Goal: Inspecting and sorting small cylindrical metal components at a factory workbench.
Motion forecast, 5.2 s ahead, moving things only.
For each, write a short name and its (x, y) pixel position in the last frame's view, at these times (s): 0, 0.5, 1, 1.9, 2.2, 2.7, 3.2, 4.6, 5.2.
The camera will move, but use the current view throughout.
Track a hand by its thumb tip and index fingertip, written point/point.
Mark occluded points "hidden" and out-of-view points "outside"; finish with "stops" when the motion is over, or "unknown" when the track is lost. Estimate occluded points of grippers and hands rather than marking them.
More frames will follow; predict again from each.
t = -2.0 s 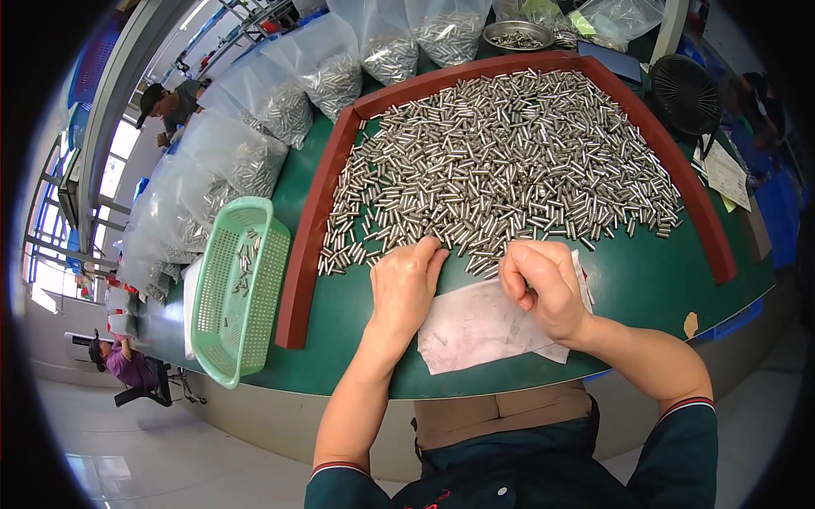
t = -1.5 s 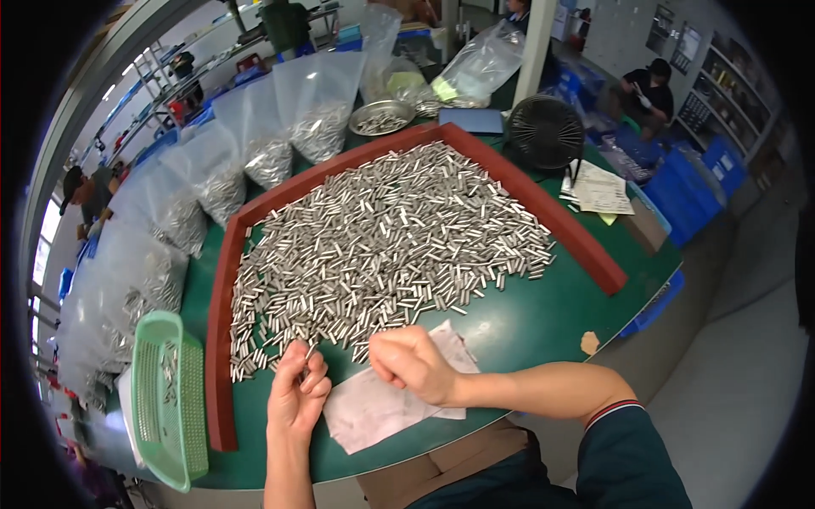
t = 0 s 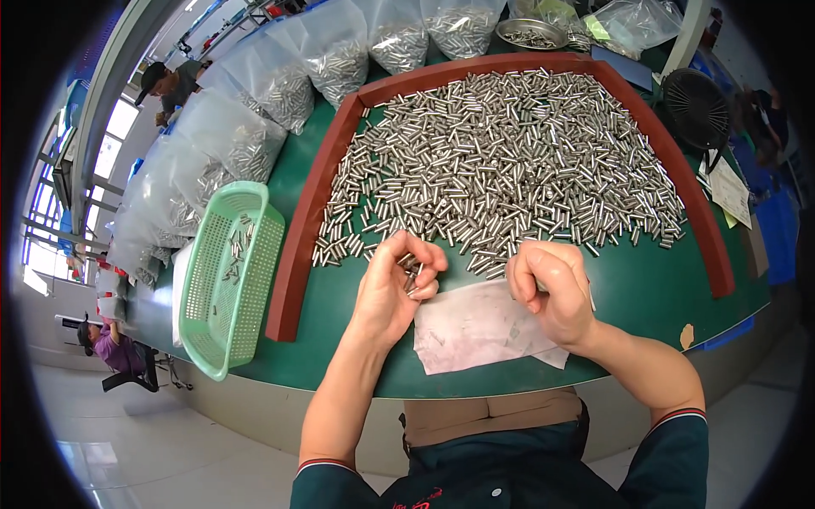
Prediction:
small metal deburring tool: (541, 294) (530, 292) (528, 292) (525, 292) (524, 296) (528, 291) (524, 291) (518, 297) (520, 296)
handful of steel pins: (411, 271) (312, 255) (235, 243) (235, 243) (235, 243) (235, 243) (235, 243) hidden hidden
small steel pin: hidden hidden hidden (392, 246) (416, 218) (424, 238) (429, 244) (491, 299) (490, 300)
left hand: (400, 231)/(422, 254) (272, 250)/(285, 240) (232, 279)/(212, 264) (383, 253)/(392, 244) (398, 223)/(417, 206) (418, 243)/(418, 233) (429, 250)/(417, 239) (479, 306)/(477, 301) (477, 306)/(476, 302)

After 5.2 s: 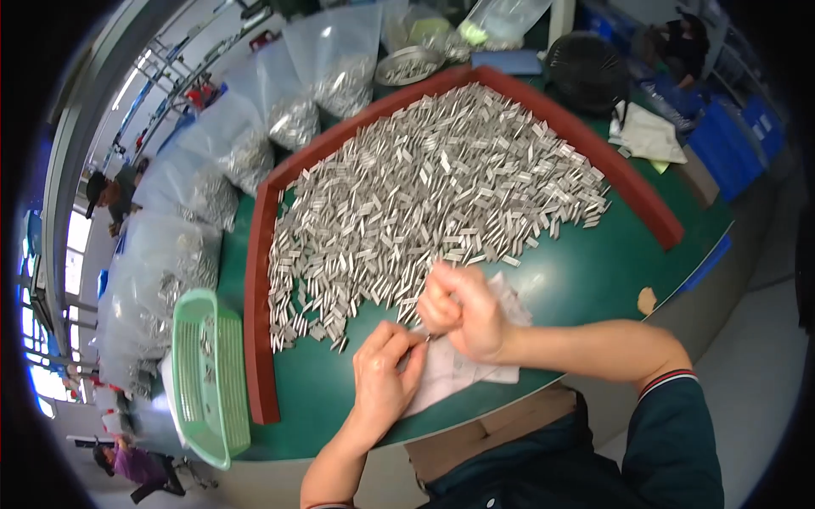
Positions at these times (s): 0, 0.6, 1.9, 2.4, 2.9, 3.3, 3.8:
small metal deburring tool: (437, 335) hidden hidden hidden hidden hidden (422, 324)
small steel pin: (427, 338) hidden (395, 313) (385, 318) (374, 322) hidden hidden
left hand: (417, 347)/(414, 345) (416, 346)/(413, 346) (386, 323)/(381, 321) (366, 330)/(364, 323) (368, 326)/(364, 313) (395, 326)/(383, 312) (393, 323)/(390, 317)
right hand: (435, 262)/(456, 312) (420, 286)/(441, 328) (412, 287)/(437, 327) (414, 281)/(437, 323) (414, 282)/(437, 321) (433, 276)/(457, 315) (432, 276)/(456, 317)

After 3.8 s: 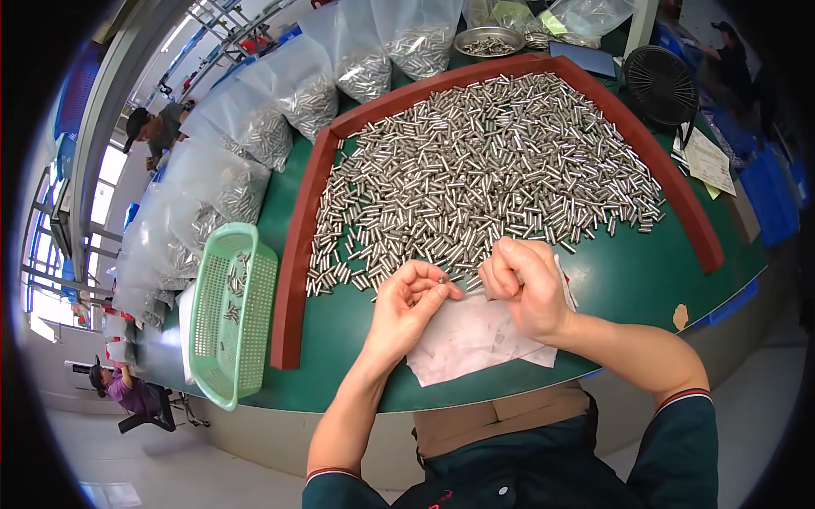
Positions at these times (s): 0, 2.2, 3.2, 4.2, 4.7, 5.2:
small metal deburring tool: (481, 289) (492, 300) hidden (502, 289) (498, 296) hidden
small steel pin: (448, 284) (472, 306) (402, 279) hidden hidden hidden
left hand: (444, 286)/(442, 280) (464, 312)/(462, 306) (394, 269)/(406, 268) (459, 318)/(465, 311) (460, 311)/(456, 306) unknown

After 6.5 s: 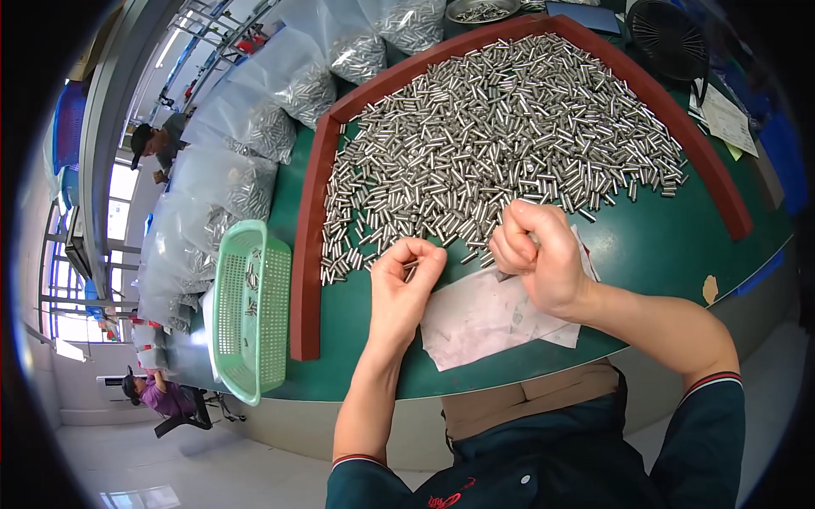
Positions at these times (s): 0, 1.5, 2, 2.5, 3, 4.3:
small metal deburring tool: (504, 274) (509, 278) (509, 267) (509, 257) (509, 246) (523, 263)
small steel pin: hidden (488, 282) (486, 277) (484, 271) (481, 265) (462, 258)
left hand: (438, 253)/(438, 259) (477, 292)/(473, 290) (479, 291)/(471, 294) (476, 285)/(470, 288) (470, 276)/(469, 279) (450, 269)/(445, 265)
right hand: (511, 204)/(533, 253) (516, 205)/(536, 257) (500, 233)/(522, 280) (491, 227)/(512, 270) (496, 141)/(531, 186) (535, 177)/(560, 231)

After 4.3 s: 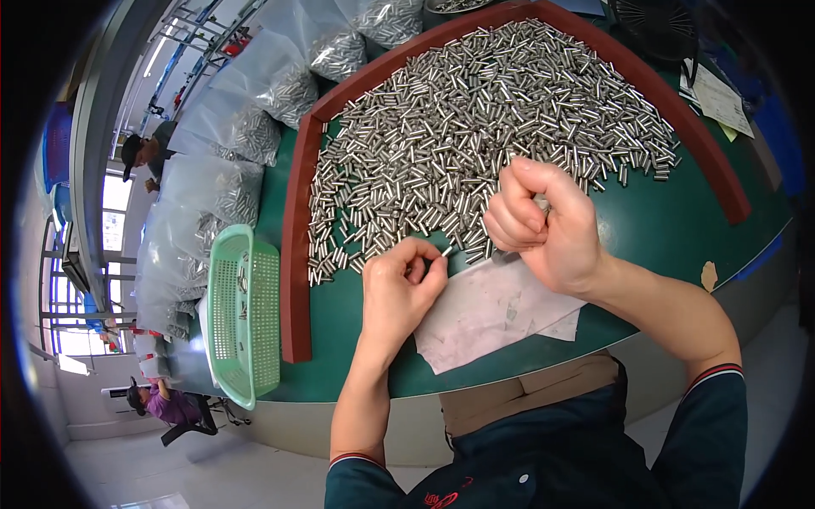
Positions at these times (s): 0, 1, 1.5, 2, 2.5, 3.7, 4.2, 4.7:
small metal deburring tool: (504, 256) (494, 268) (484, 272) (488, 271) (486, 270) hidden hidden (480, 275)
small steel pin: (447, 252) (474, 276) (471, 279) (420, 247) hidden hidden hidden hidden
small steel pin: hidden hidden hidden hidden hidden (472, 276) (468, 276) (396, 241)
left hand: (435, 264)/(429, 261) (461, 287)/(454, 285) (461, 287)/(454, 288) (409, 252)/(415, 240) (403, 240)/(405, 236) (465, 289)/(450, 285) (467, 285)/(453, 284) (382, 240)/(396, 228)
right hand: (513, 164)/(542, 220) (500, 188)/(522, 240) (484, 204)/(511, 257) (494, 199)/(520, 252) (493, 195)/(519, 246) unknown

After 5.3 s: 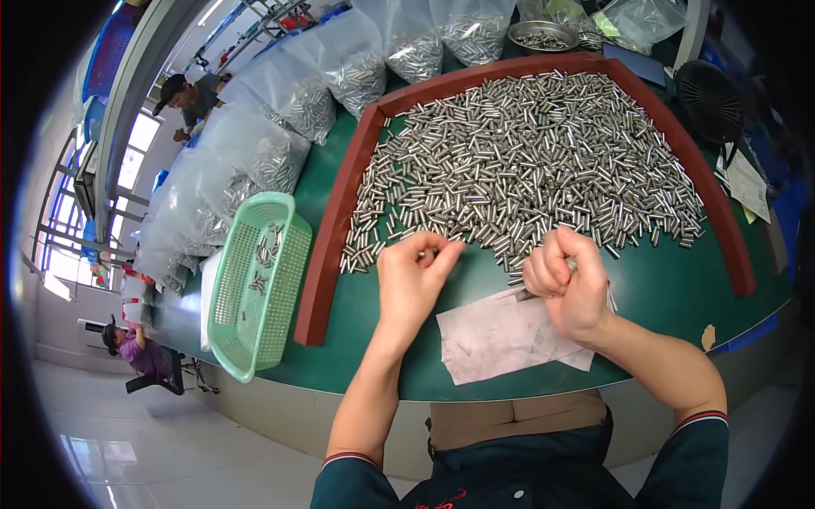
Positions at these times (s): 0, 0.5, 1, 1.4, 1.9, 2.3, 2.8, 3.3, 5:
small steel pin: hidden (453, 245) (460, 247) (509, 300) (509, 305) (509, 307) (482, 281) (451, 251) hidden
left hand: (452, 243)/(444, 252) (444, 250)/(443, 252) (450, 247)/(461, 243) (499, 304)/(492, 304) (501, 311)/(490, 308) (500, 311)/(490, 310) (499, 307)/(489, 307) (430, 240)/(447, 245) (502, 308)/(493, 306)

